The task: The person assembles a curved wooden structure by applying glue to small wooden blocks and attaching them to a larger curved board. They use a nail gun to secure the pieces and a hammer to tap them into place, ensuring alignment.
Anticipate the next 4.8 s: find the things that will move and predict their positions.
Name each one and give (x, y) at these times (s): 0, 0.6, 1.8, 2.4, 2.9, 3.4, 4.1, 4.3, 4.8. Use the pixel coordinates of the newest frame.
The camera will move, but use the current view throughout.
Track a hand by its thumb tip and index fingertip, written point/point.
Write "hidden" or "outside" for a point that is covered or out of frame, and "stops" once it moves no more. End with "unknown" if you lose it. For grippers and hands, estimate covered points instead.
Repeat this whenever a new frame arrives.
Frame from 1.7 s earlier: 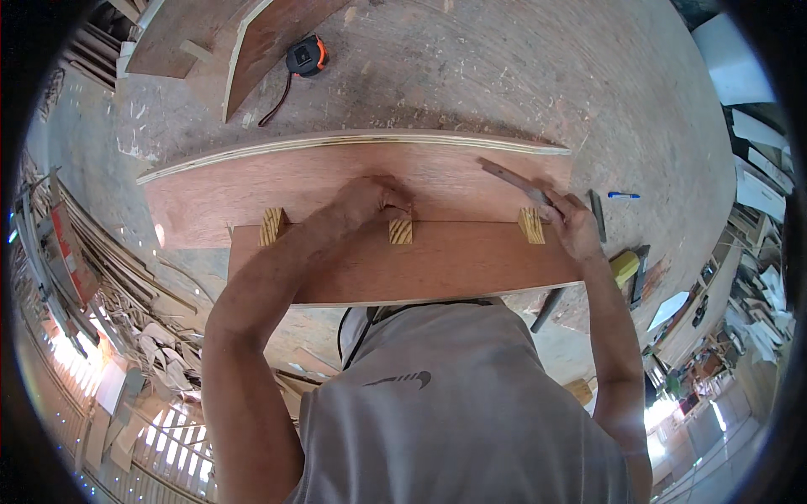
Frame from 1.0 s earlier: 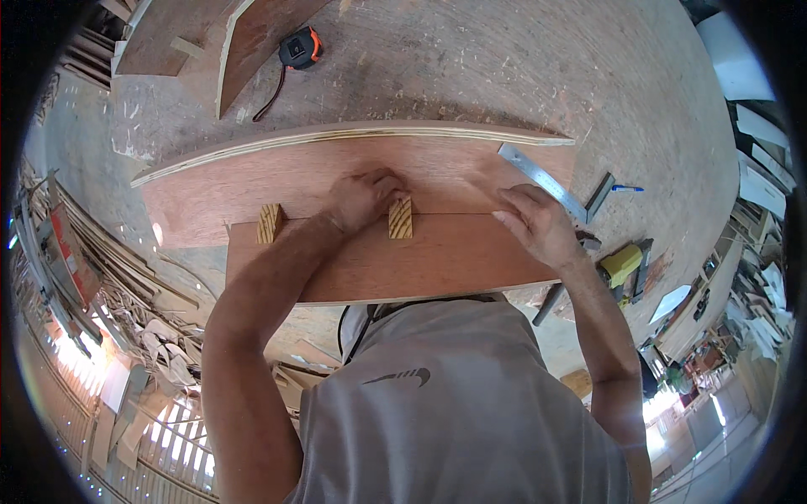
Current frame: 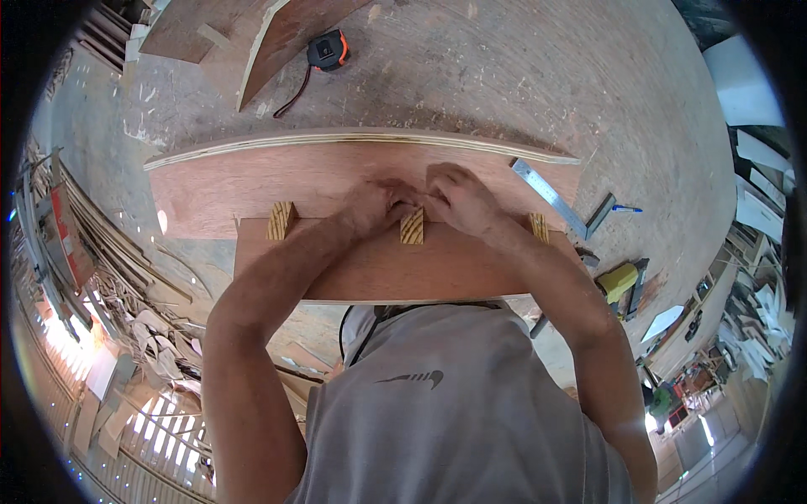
left hand: (410, 210)/(413, 202) (404, 202)/(410, 193) (408, 209)/(407, 198) (412, 197)/(409, 190) (404, 216)/(408, 211) (363, 168)/(365, 148) (364, 149)/(343, 136) stops
right hand: (432, 197)/(432, 184) (416, 213)/(426, 201) (443, 200)/(440, 187) (437, 210)/(436, 197) (420, 222)/(421, 214) (417, 204)/(427, 200) (425, 216)/(426, 209) (423, 216)/(425, 209) (417, 198)/(423, 188)

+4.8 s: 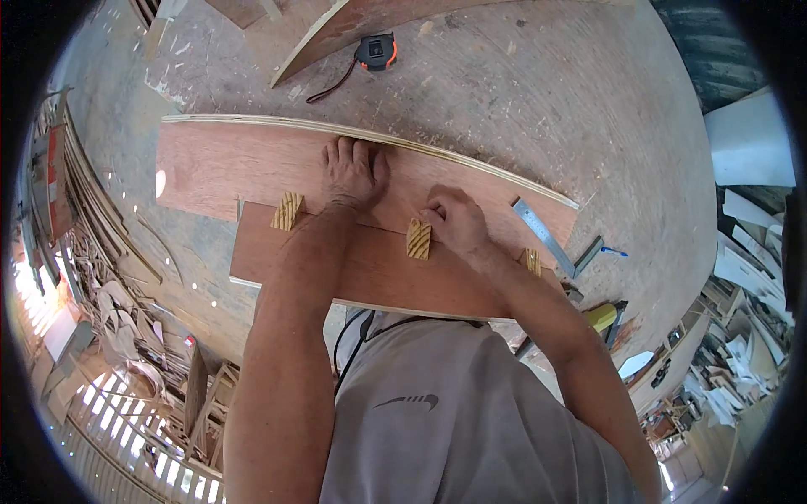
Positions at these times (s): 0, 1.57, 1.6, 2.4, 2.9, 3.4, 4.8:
right hand: (426, 214)/(433, 206) (429, 233)/(433, 228) (429, 231)/(433, 227) (429, 234)/(432, 229) (425, 216)/(432, 211) (430, 232)/(431, 227) (427, 223)/(432, 218)

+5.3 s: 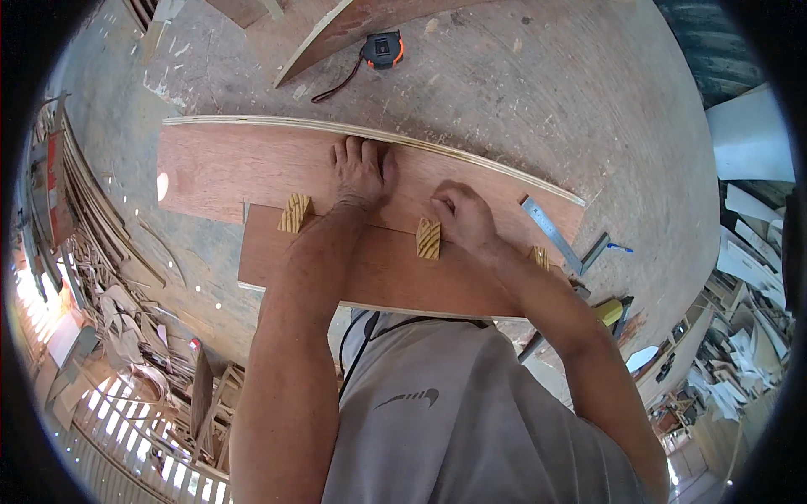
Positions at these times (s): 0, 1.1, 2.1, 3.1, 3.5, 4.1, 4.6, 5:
right hand: (435, 204)/(441, 202) (430, 225)/(439, 222) (433, 222)/(439, 208) (436, 214)/(447, 209) (439, 224)/(443, 218) (432, 209)/(445, 208) (438, 231)/(439, 223) (434, 219)/(437, 216)

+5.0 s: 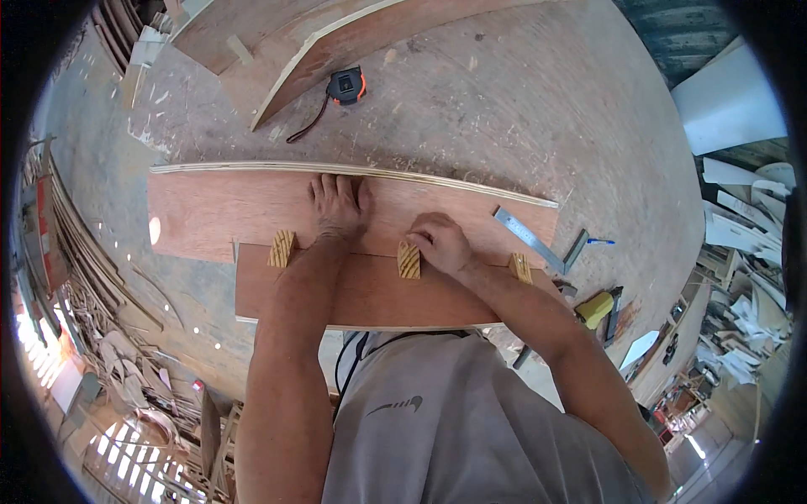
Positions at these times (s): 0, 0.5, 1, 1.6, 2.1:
left hand: (365, 187)/(341, 166) (362, 186)/(340, 172) (361, 187)/(341, 172) (416, 202)/(403, 181) (419, 238)/(419, 224)
right hand: (413, 238)/(415, 235) (414, 250)/(414, 247) (409, 252)/(411, 243) (488, 228)/(487, 215) (589, 248)/(597, 238)

